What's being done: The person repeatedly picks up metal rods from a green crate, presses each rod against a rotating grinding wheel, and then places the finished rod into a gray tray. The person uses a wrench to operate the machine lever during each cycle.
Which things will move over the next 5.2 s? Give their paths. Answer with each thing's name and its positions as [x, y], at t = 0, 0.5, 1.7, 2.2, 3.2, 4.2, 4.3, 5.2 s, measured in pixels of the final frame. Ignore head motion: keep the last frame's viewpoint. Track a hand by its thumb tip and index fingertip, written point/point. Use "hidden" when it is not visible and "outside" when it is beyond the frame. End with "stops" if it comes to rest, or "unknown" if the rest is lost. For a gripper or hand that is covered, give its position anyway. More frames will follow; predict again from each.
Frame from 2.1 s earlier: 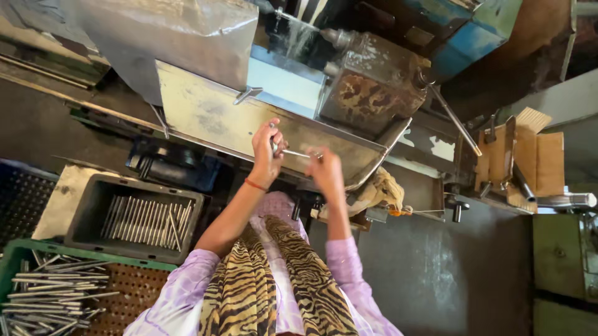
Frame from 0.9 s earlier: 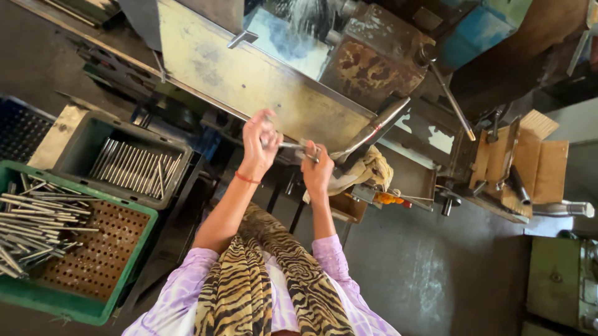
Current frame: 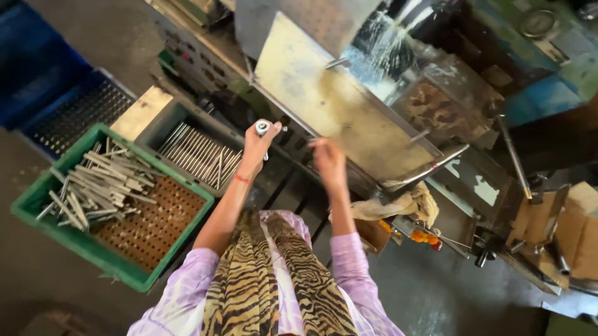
steel rod: [264, 142] [221, 148] hidden hidden hidden hidden hidden hidden
steel rod: hidden hidden hidden hidden [264, 157] [300, 173] [307, 175] [340, 185]
ring-headed metal clamp (wrench-like): [264, 127] [227, 145] [290, 149] [279, 153] [273, 153] [310, 169] [316, 172] [356, 178]
left hand: [278, 125]/[272, 133] [236, 133]/[225, 146] [145, 189]/[145, 185] [149, 193]/[149, 186] [277, 159]/[275, 145] [318, 176]/[314, 165] [324, 179]/[321, 169] [358, 182]/[359, 172]
right hand: [324, 140]/[317, 145] [254, 137]/[248, 144] [300, 156]/[303, 155] [290, 161]/[292, 158] [298, 163]/[293, 160] [325, 187]/[329, 183] [332, 191]/[333, 187] [379, 206]/[371, 210]

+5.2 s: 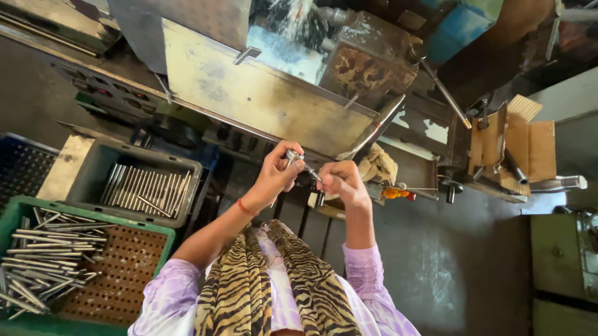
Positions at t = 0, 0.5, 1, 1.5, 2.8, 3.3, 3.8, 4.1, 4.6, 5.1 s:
steel rod: [285, 173] [237, 180] [234, 146] [302, 30] outside outside stops
steel rod: hidden hidden hidden outside outside outside outside [289, 0] [250, 47] [183, 124]
ring-headed metal clamp (wrench-like): [298, 160] [246, 174] [254, 122] [296, 7] outside outside outside outside outside hidden
ring-headed metal clamp (wrench-like): hidden hidden hidden outside outside outside outside outside [268, 30] [183, 119]
left hand: [302, 163]/[300, 153] [253, 177]/[251, 170] [259, 125]/[260, 122] outside outside outside outside outside [280, 39]/[272, 49] [196, 112]/[189, 124]
right hand: [327, 180]/[323, 186] [273, 190]/[276, 197] [282, 139]/[286, 140] [461, 84]/[465, 95] [471, 97]/[464, 111] [467, 101]/[461, 115] [462, 109]/[459, 118] [450, 130]/[460, 135] [371, 186]/[365, 187] [250, 138]/[245, 142]

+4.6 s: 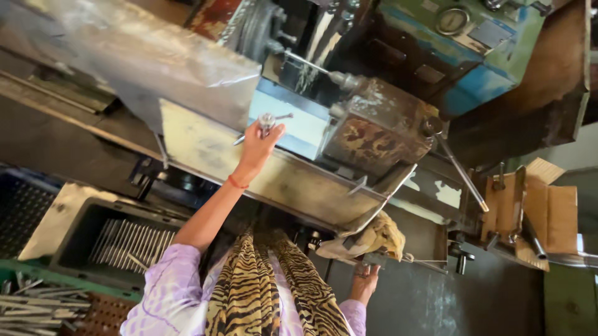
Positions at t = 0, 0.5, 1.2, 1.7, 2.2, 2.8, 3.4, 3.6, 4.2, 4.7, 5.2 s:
steel rod: [250, 133] [173, 207] [104, 265] [161, 255] [155, 250] hidden hidden hidden hidden hidden hidden
steel rod: hidden hidden hidden hidden hidden hidden hidden outside [92, 317] [143, 301] [144, 312]
ring-headed metal clamp (wrench-like): [270, 120] [173, 206] [100, 266] [149, 241] [228, 265] [194, 267] [196, 275] [191, 278] [152, 280] [147, 295] [156, 288]
left hand: [283, 125]/[274, 134] [188, 196]/[181, 206] [114, 243]/[120, 260] [168, 244]/[166, 240] [157, 246]/[155, 230] outside/[61, 332] outside outside/[35, 334] [74, 298]/[73, 280] [158, 299]/[149, 286] [172, 283]/[170, 280]
right hand: [376, 262]/[369, 261] [247, 214]/[241, 217] [134, 245]/[131, 243] [179, 240]/[182, 232] [251, 266]/[252, 261] [215, 265]/[218, 258] [215, 273]/[218, 265] [210, 276]/[212, 268] [179, 277]/[180, 268] [193, 279]/[188, 276] [191, 287]/[200, 279]

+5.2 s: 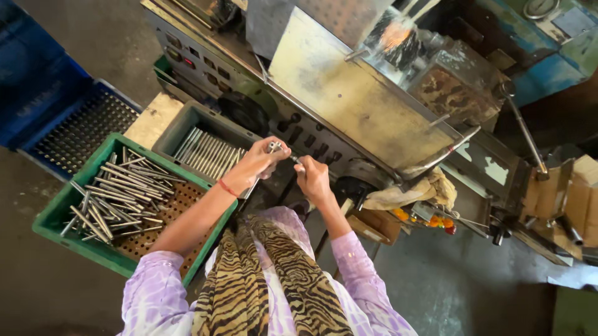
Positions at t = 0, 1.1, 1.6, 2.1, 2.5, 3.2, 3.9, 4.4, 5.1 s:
steel rod: [261, 172] [295, 180] [312, 173] [282, 180] [283, 177] [285, 175] [285, 179] [306, 182] [365, 102]
ring-headed metal clamp (wrench-like): [279, 149] [311, 160] [317, 169] [297, 153] [300, 153] [306, 152] [310, 160] [327, 163] [374, 81]
left hand: [288, 151]/[284, 152] [319, 160]/[314, 157] [329, 165]/[323, 159] [301, 150]/[300, 155] [309, 156]/[305, 155] [310, 155]/[306, 155] [318, 164]/[313, 162] [336, 167]/[331, 163] [388, 78]/[382, 79]
right hand: [299, 161]/[301, 163] [336, 189]/[341, 192] [342, 181]/[341, 189] [319, 168]/[322, 168] [319, 167]/[322, 164] [323, 172]/[328, 169] [319, 184]/[318, 190] [343, 192]/[357, 200] [491, 166]/[489, 176]

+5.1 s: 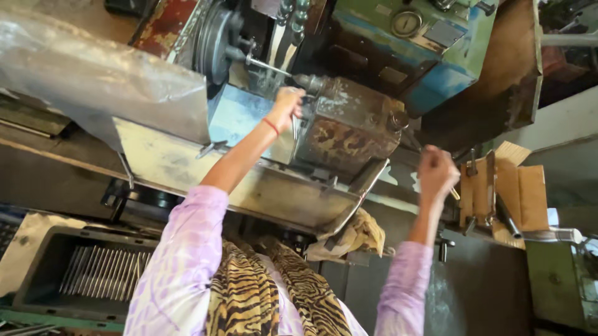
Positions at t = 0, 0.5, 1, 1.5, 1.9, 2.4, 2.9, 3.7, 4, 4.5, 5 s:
steel rod: [269, 67] [265, 77] [266, 88] [258, 83] [258, 81] [251, 87] [218, 140] [206, 188] [210, 196] [218, 197] [220, 213]
steel rod: [293, 117] [264, 100] [274, 91] [264, 82] [265, 80] [262, 78] [270, 65] hidden hidden hidden hidden
ring-headed metal clamp (wrench-like): [249, 58] [249, 58] [255, 72] [242, 71] [240, 70] [236, 71] [230, 115] [179, 194] [176, 209] [168, 219] [160, 246]
ring-headed metal clamp (wrench-like): [295, 95] [254, 81] [261, 77] [246, 72] [244, 71] [238, 71] [250, 57] hidden hidden hidden hidden
small metal snap gauge: [330, 183] [330, 183] [330, 183] [330, 183] [330, 183] [330, 183] [330, 183] [225, 207] [172, 241] [170, 257] [197, 256]
left hand: [309, 88]/[303, 90] [267, 72]/[257, 61] [277, 74]/[262, 69] [267, 69]/[246, 63] [267, 69]/[242, 60] [256, 59]/[238, 55] [238, 122]/[234, 133] [178, 168]/[182, 158] [198, 185]/[200, 176] [188, 177]/[187, 170] [189, 200]/[200, 190]
right hand: [425, 149]/[427, 159] [446, 182]/[444, 195] [454, 185]/[449, 196] [453, 186]/[449, 195] [449, 192]/[445, 203] [426, 231]/[430, 238] [372, 252]/[367, 259] [258, 174]/[255, 177] [218, 189]/[224, 197] [220, 190]/[225, 197] [240, 190]/[250, 201]

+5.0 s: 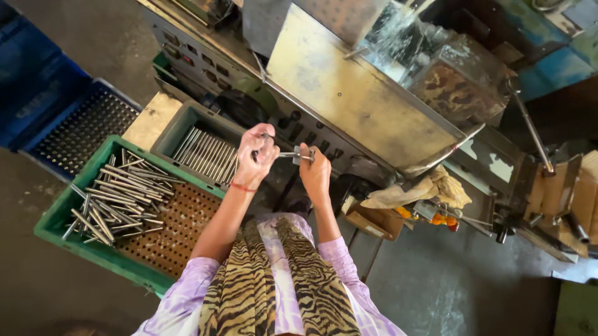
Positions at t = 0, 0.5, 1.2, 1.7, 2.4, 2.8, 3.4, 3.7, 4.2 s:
steel rod: [286, 155] [290, 174] [310, 206] [302, 196] [287, 165] [269, 113] [275, 144] [262, 153] [241, 156]
ring-headed metal clamp (wrench-like): [259, 149] [271, 161] [302, 190] [283, 179] [275, 156] [242, 99] [273, 128] [262, 141] [245, 153]
small metal snap gauge: [303, 155] [317, 194] [344, 228] [338, 216] [306, 166] [400, 137] [425, 114] stops
left hand: [261, 138]/[271, 133] [280, 141]/[267, 151] [311, 185]/[307, 180] [291, 162]/[288, 165] [278, 151]/[282, 148] [251, 89]/[259, 96] [289, 125]/[284, 135] [273, 134]/[265, 148] [259, 142]/[243, 155]
right hand: [302, 144]/[306, 158] [313, 189]/[311, 191] [319, 200]/[312, 211] [320, 197]/[316, 205] [296, 158]/[292, 174] [376, 145]/[381, 143] [311, 140]/[306, 144] [295, 140]/[287, 149] [274, 145]/[265, 150]

